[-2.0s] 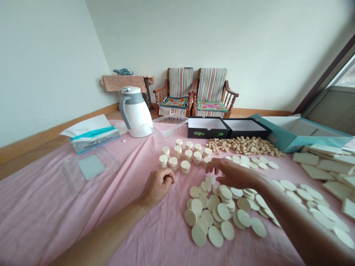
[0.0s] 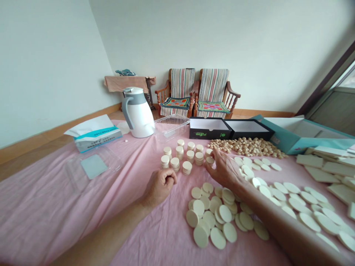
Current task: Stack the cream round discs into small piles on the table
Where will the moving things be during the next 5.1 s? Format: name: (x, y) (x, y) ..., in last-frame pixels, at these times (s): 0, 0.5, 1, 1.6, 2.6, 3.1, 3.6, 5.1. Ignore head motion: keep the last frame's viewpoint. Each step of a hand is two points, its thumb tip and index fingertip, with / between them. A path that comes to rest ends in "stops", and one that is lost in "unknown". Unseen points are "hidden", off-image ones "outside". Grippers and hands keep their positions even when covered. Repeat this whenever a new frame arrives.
cream round disc: hidden hidden hidden hidden (229, 162) (223, 164) (209, 158) (209, 159)
right hand: (209, 162)/(212, 158) (211, 162)/(211, 156) (214, 165)/(210, 156) (220, 165)/(213, 156) (231, 164)/(227, 161) (225, 166)/(222, 163) (210, 160)/(212, 159) (227, 170)/(223, 166)

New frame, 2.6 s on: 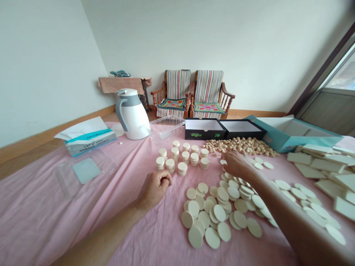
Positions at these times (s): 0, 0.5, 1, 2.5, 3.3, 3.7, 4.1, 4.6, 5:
cream round disc: (224, 162) (218, 165) (205, 159) (205, 159) hidden hidden hidden hidden hidden
cream round disc: hidden hidden hidden (217, 167) (204, 160) (204, 160) (204, 160) hidden hidden
cream round disc: (222, 194) (222, 194) (222, 194) (222, 194) (222, 194) (222, 194) (222, 192) (205, 157) (204, 158)
right hand: (225, 164)/(222, 161) (220, 166)/(217, 163) (205, 161)/(207, 159) (221, 170)/(218, 166) (214, 149)/(207, 144) (232, 198)/(219, 188) (228, 197)/(218, 189) (209, 159)/(203, 153) (219, 176)/(211, 172)

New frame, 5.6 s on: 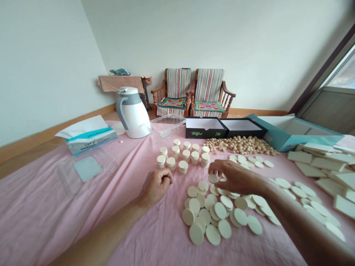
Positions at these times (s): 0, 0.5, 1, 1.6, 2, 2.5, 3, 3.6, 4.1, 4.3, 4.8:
cream round disc: (214, 178) (193, 170) (193, 171) hidden hidden hidden hidden hidden hidden hidden hidden
cream round disc: (203, 185) (203, 185) (202, 186) (192, 170) (192, 171) (194, 172) (193, 170) hidden hidden hidden hidden
cream round disc: (192, 191) (192, 191) (192, 191) (192, 191) (192, 191) (192, 191) (191, 191) (196, 171) (194, 171) (194, 171) hidden
cream round disc: hidden hidden hidden (201, 190) (201, 190) (201, 190) (201, 190) (201, 190) (201, 190) (201, 190) (196, 168)
right hand: (218, 183)/(210, 177) (199, 174)/(192, 165) (211, 191)/(202, 183) (201, 173)/(189, 163) (190, 173)/(190, 165) (198, 178)/(191, 171) (198, 196)/(189, 192) (199, 176)/(194, 170) (206, 182)/(203, 180) (210, 194)/(202, 187) (198, 171)/(198, 168)

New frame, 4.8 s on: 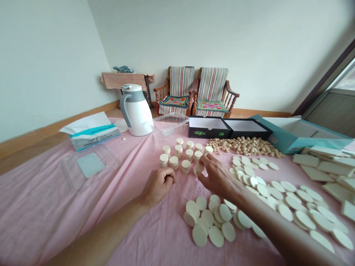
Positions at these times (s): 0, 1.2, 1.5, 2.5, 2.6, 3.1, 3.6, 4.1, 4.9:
bunch of cream round discs: (217, 216) (217, 216) (217, 216) (258, 207) (257, 212) (253, 213) stops
cream round disc: hidden hidden hidden (212, 178) (212, 178) (212, 178) (211, 173) (199, 168) (199, 168)
cream round disc: hidden hidden hidden (214, 189) (214, 189) (214, 189) (214, 189) (214, 189) (207, 174)
left hand: (169, 179)/(175, 184) (169, 179)/(175, 184) (169, 179)/(175, 184) (174, 181)/(179, 188) (174, 182)/(179, 189) (175, 181)/(180, 188) (174, 181)/(179, 188) (173, 183)/(179, 188) (186, 183)/(192, 185)
right hand: (202, 170)/(201, 167) (219, 191)/(212, 186) (217, 200)/(212, 192) (222, 193)/(219, 190) (235, 181)/(231, 180) (223, 180)/(212, 177) (215, 178)/(210, 172) (211, 176)/(207, 172) (211, 177)/(208, 172)

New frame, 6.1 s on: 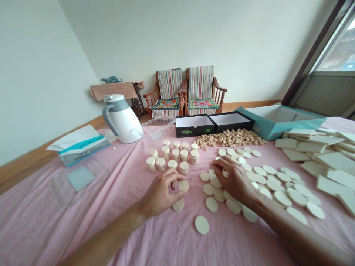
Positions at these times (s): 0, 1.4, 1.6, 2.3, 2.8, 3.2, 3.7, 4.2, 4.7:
cream round disc: (184, 185) (195, 166) (176, 155) (196, 169) (195, 171) (195, 171) (195, 171) hidden hidden
cream round disc: (178, 205) (178, 205) (178, 205) (178, 205) (178, 205) (176, 206) (198, 168) (196, 170) (195, 170)
left hand: (185, 191)/(186, 182) (197, 171)/(202, 166) (182, 160)/(184, 153) (204, 175)/(199, 164) (171, 184)/(178, 188) (168, 186)/(173, 194) stops
right hand: (217, 168)/(212, 168) (219, 166)/(214, 166) (219, 166)/(214, 167) (218, 167)/(214, 168) (215, 171)/(209, 171) (175, 219)/(176, 212) (199, 171)/(193, 166) (196, 173)/(194, 165) (205, 167)/(201, 163)

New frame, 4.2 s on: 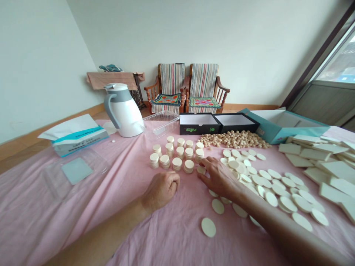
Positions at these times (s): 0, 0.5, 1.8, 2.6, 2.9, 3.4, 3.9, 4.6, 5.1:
cream round disc: hidden hidden hidden (221, 164) (211, 163) (200, 169) (200, 169) hidden hidden
cream round disc: hidden hidden hidden hidden hidden hidden (225, 161) (201, 166) (201, 167)
right hand: (202, 172)/(199, 164) (211, 167)/(208, 162) (217, 165)/(204, 160) (222, 167)/(220, 163) (211, 165)/(213, 163) (208, 161)/(212, 160) (226, 162)/(221, 159) (202, 169)/(201, 165) (219, 164)/(221, 164)

